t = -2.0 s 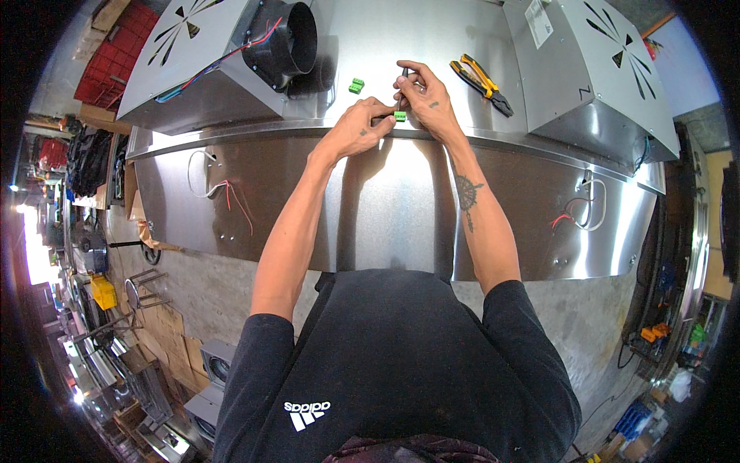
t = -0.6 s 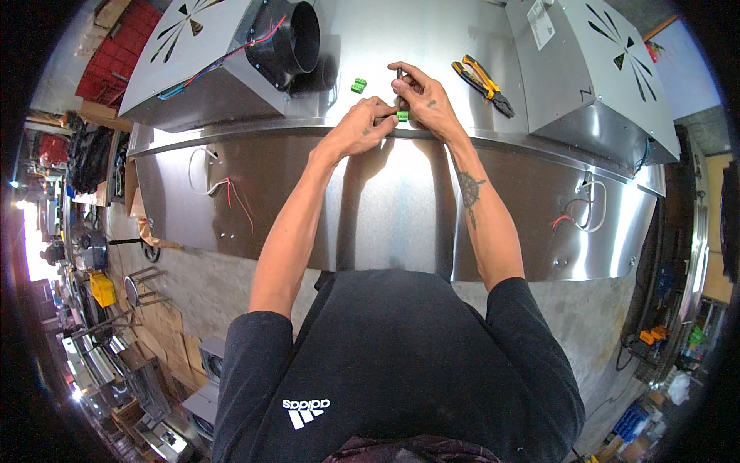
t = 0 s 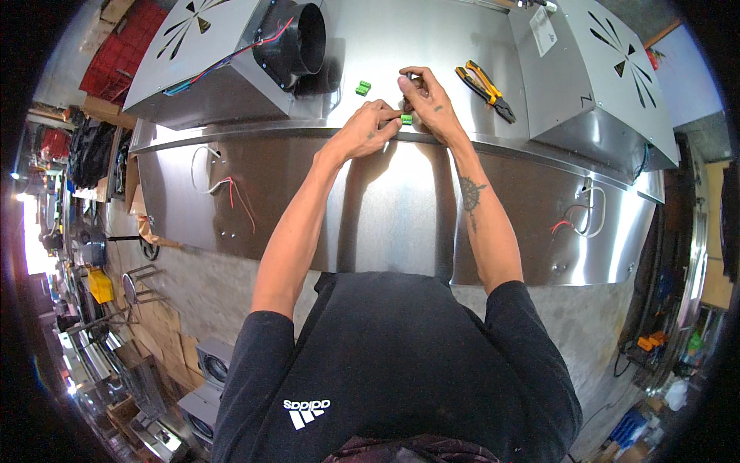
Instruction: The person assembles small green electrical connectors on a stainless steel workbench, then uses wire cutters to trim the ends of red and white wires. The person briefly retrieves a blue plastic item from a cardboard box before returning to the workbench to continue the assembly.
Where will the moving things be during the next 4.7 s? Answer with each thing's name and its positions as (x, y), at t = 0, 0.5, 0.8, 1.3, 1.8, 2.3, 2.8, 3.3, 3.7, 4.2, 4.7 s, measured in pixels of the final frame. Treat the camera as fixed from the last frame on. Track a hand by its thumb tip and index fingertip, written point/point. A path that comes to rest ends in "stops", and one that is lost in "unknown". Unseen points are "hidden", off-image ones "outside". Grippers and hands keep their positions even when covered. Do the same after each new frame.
right hand: (399, 84)/(400, 71) (397, 87)/(396, 77) (398, 85)/(397, 75) (398, 86)/(399, 73) (396, 86)/(401, 75) (400, 85)/(399, 74) (394, 88)/(399, 74) (396, 87)/(398, 76) (396, 87)/(399, 76) (399, 85)/(399, 74) (418, 78)/(418, 69)

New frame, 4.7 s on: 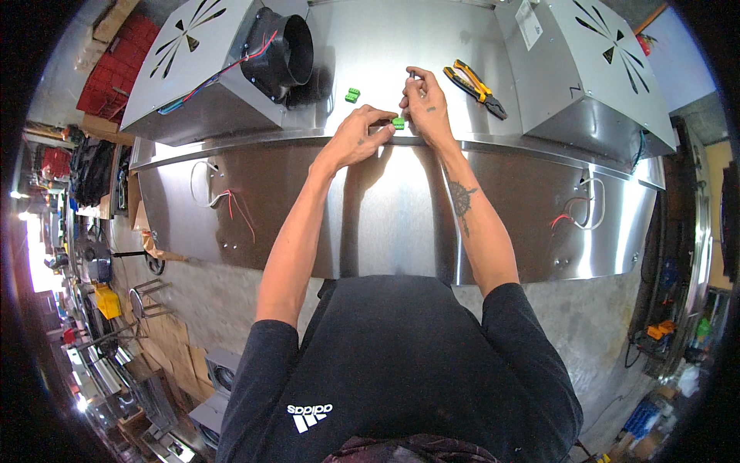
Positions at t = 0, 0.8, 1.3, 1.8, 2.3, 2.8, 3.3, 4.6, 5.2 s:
right hand: (407, 81)/(407, 72) (397, 89)/(399, 81) (396, 87)/(400, 76) (396, 88)/(397, 78) (398, 88)/(393, 79) (398, 88)/(393, 78) (392, 89)/(395, 79) (394, 90)/(389, 82) (394, 87)/(394, 78)

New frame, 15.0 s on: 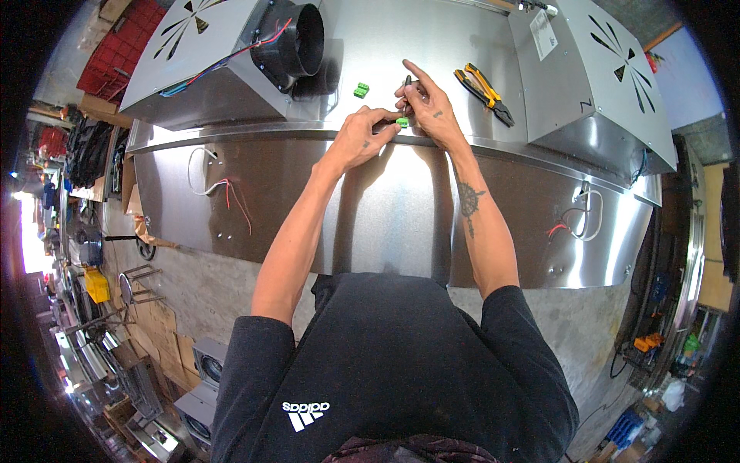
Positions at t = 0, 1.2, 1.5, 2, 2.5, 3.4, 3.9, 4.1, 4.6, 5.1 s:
small green connector: (401, 122) (401, 121) (401, 121) (401, 122) (401, 123) (403, 125) (423, 122) (422, 122) (419, 113) hidden
small black screwdriver: (407, 94) (407, 93) (403, 92) (402, 93) (403, 94) (404, 94) (431, 93) (428, 93) (434, 89) hidden
left hand: (398, 129)/(394, 116) (397, 127)/(393, 119) (396, 128)/(392, 119) (396, 128)/(393, 119) (396, 129)/(394, 121) (397, 131)/(395, 123) (420, 131)/(420, 120) (421, 132)/(418, 122) (422, 133)/(420, 107) (144, 302)/(144, 289)
right hand: (402, 87)/(400, 71) (399, 90)/(403, 77) (399, 91)/(398, 77) (395, 91)/(396, 78) (397, 91)/(396, 75) (396, 97)/(397, 79) (422, 90)/(422, 74) (424, 90)/(424, 75) (430, 83)/(438, 73) (148, 265)/(142, 256)

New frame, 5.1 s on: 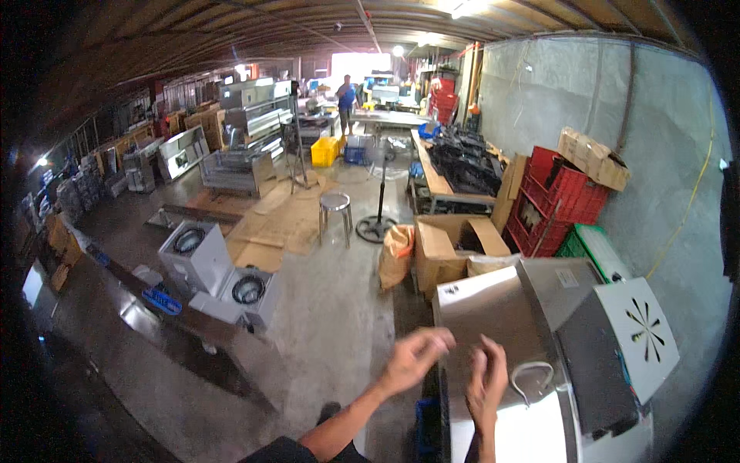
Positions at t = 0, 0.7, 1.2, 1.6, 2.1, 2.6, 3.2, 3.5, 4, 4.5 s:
blue switch panel with coiled wires: hidden (273, 234) (314, 328) (329, 309) (390, 230) (438, 240) hidden hidden hidden hidden
blue switch panel with coiled wires: hidden hidden hidden hidden hidden hidden hidden (446, 263) (450, 259) (449, 240)
left hand: (445, 352)/(452, 347) (254, 237)/(262, 231) (286, 319)/(294, 313) (317, 304)/(320, 309) (389, 232)/(387, 232) (439, 237)/(437, 241) (448, 265)/(447, 266) (449, 266)/(448, 266) (448, 260)/(449, 260) (446, 240)/(446, 242)
right hand: (481, 356)/(484, 344) (286, 236)/(291, 221) (325, 333)/(325, 329) (332, 312)/(339, 306) (394, 235)/(399, 234) (433, 277)/(434, 284) (374, 300)/(371, 306) (380, 294)/(378, 302) (381, 296)/(378, 303) (405, 279)/(404, 285)

